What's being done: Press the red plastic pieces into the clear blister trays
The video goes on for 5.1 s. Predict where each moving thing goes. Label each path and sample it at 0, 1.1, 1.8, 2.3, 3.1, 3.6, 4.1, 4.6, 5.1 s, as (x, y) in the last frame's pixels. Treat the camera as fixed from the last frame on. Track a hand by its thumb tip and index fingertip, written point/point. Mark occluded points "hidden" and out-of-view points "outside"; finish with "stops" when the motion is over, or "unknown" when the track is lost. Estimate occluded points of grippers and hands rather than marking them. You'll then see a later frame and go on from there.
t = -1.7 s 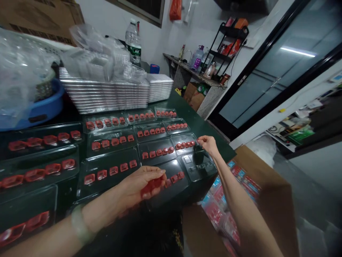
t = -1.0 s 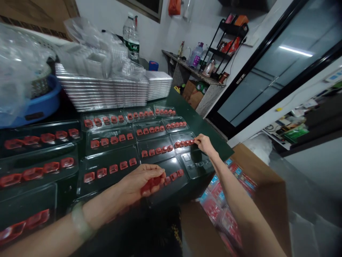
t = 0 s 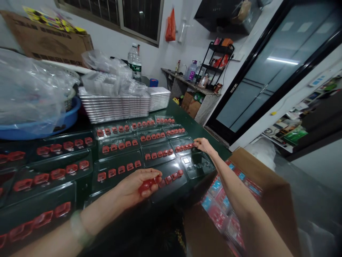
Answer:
handful of red plastic pieces: (148, 186) (180, 146) (176, 152) (174, 156) (141, 185) (138, 189) (146, 191) (158, 200) (156, 190)
small red plastic piece: hidden hidden hidden hidden (152, 183) (152, 179) (155, 182) (167, 196) (193, 168)
left hand: (160, 175)/(161, 174) (187, 143)/(187, 147) (196, 144)/(196, 143) (181, 152)/(185, 150) (152, 170)/(154, 177) (151, 176)/(153, 178) (157, 175)/(155, 180) (172, 186)/(170, 191) (168, 178)/(168, 181)
right hand: (193, 143)/(194, 143) (195, 146)/(196, 145) (199, 143)/(197, 145) (201, 155)/(200, 153) (156, 185)/(153, 178) (157, 181)/(156, 175) (159, 182)/(160, 183) (170, 199)/(167, 193) (194, 167)/(193, 168)

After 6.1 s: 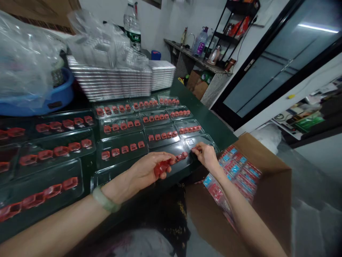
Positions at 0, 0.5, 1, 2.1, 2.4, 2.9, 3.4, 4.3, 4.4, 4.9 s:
handful of red plastic pieces: (162, 168) (171, 164) (173, 169) (174, 172) (175, 172) (173, 177) (177, 175) (176, 167) (174, 167) (169, 168)
small red plastic piece: (193, 150) (194, 150) (200, 149) stops
small red plastic piece: hidden hidden (183, 160) (180, 165) (183, 166) (187, 164) (187, 169) (202, 147) stops
left hand: (173, 158)/(176, 159) (175, 151)/(183, 155) (181, 157)/(188, 161) (179, 165)/(188, 161) (185, 166)/(190, 167) (187, 163)/(187, 168) (189, 162)/(188, 169) (190, 157)/(191, 158) (186, 157)/(189, 158) (181, 158)/(184, 160)
right hand: (194, 149)/(194, 148) (195, 149)/(195, 150) (185, 160)/(183, 161) (184, 169)/(179, 170) (183, 168)/(184, 170) (186, 166)/(187, 168) (189, 172)/(189, 166) (204, 147)/(202, 147) (202, 147)/(200, 147) (201, 146)/(201, 148)

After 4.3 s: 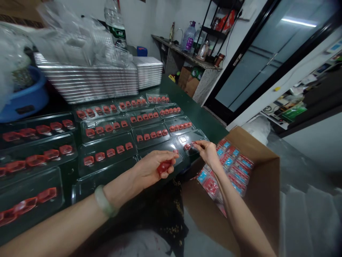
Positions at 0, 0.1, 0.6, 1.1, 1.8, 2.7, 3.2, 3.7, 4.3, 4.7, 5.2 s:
handful of red plastic pieces: (164, 167) (162, 167) (157, 168) (157, 170) (161, 168) (168, 169) (175, 164) (165, 159) (166, 156) (168, 165) (169, 173)
small red plastic piece: hidden hidden hidden hidden hidden (180, 164) (196, 145) (192, 141) stops
small red plastic piece: hidden hidden hidden hidden hidden hidden hidden hidden hidden (173, 164) (172, 174)
left hand: (177, 156)/(180, 156) (174, 156)/(177, 157) (168, 157)/(172, 160) (169, 161)/(172, 161) (166, 168)/(177, 149) (181, 167)/(186, 169) (184, 157)/(186, 156) (169, 161)/(171, 154) (165, 160)/(170, 148) (173, 165)/(176, 155) (168, 168)/(178, 158)
right hand: (194, 144)/(193, 144) (193, 144)/(192, 144) (192, 144)/(192, 145) (194, 142)/(195, 143) (187, 144)/(183, 139) (181, 170)/(177, 161) (197, 148)/(195, 146) (194, 139)/(192, 138) (194, 140)/(192, 137) (174, 168)/(168, 162) (170, 176)/(168, 175)

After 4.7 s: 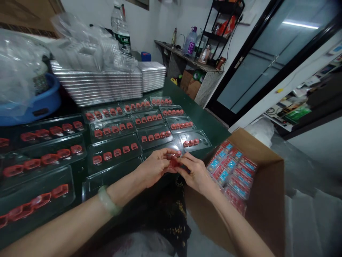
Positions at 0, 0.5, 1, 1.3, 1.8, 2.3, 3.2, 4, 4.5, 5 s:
handful of red plastic pieces: (172, 164) (173, 172) (171, 172) (162, 172) (158, 177) (158, 176) (157, 180) (156, 183) (166, 172) hidden
small red plastic piece: (177, 163) (177, 173) (174, 172) (173, 171) (168, 177) (170, 176) (166, 173) (164, 179) (177, 176) (205, 140)
left hand: (177, 164)/(179, 155) (172, 167)/(182, 158) (173, 167)/(181, 159) (175, 169)/(176, 166) (171, 170)/(171, 172) (171, 168)/(172, 175) (167, 177)/(172, 182) (171, 174)/(171, 175) (181, 176)/(179, 176) (176, 165)/(178, 163)
right hand: (178, 167)/(172, 162) (174, 175)/(172, 174) (174, 174)/(172, 174) (173, 171)/(169, 174) (172, 173)/(169, 176) (175, 174)/(173, 175) (174, 174)/(172, 179) (172, 179)/(170, 172) (180, 177)/(177, 175) (206, 140)/(205, 140)

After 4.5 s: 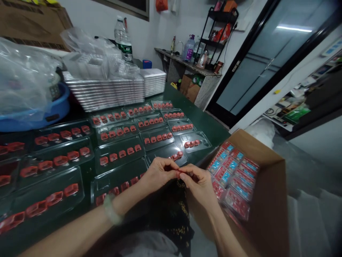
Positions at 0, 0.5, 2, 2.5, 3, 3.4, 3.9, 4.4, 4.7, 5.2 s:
handful of red plastic pieces: (169, 170) hidden hidden hidden outside (67, 177) (136, 170) (141, 173) (141, 168) (144, 171)
small red plastic piece: (179, 172) (205, 141) (199, 143) stops
small red plastic piece: hidden hidden hidden hidden hidden hidden (149, 165) (153, 165) (157, 166) (159, 168)
large clear plastic bag: (24, 80) (24, 80) hidden hidden outside stops
left hand: (183, 174)/(182, 174) (178, 163)/(180, 163) unknown
right hand: (182, 175)/(179, 173) (206, 141)/(206, 141) unknown

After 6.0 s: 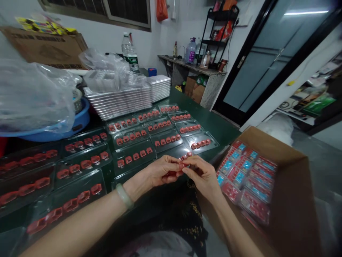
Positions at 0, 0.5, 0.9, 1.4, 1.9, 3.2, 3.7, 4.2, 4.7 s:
handful of red plastic pieces: (172, 172) (174, 162) (162, 161) (154, 161) outside (18, 110) hidden hidden hidden
small red plastic piece: (182, 166) (217, 138) (212, 139) (210, 140) hidden hidden hidden hidden hidden
large clear plastic bag: (35, 98) (35, 98) (35, 98) (35, 98) (35, 98) (8, 113) (1, 112) outside outside
left hand: (186, 167)/(185, 171) (182, 154)/(185, 154) (170, 155)/(173, 153) (160, 153)/(164, 152) outside (22, 96)/(20, 92) unknown
right hand: (186, 169)/(183, 164) (218, 139)/(217, 139) (212, 138)/(211, 138) (212, 140)/(211, 142) (203, 136)/(197, 137) (73, 117)/(62, 111) (79, 121)/(75, 109) (133, 88)/(136, 87) (134, 75)/(135, 73)

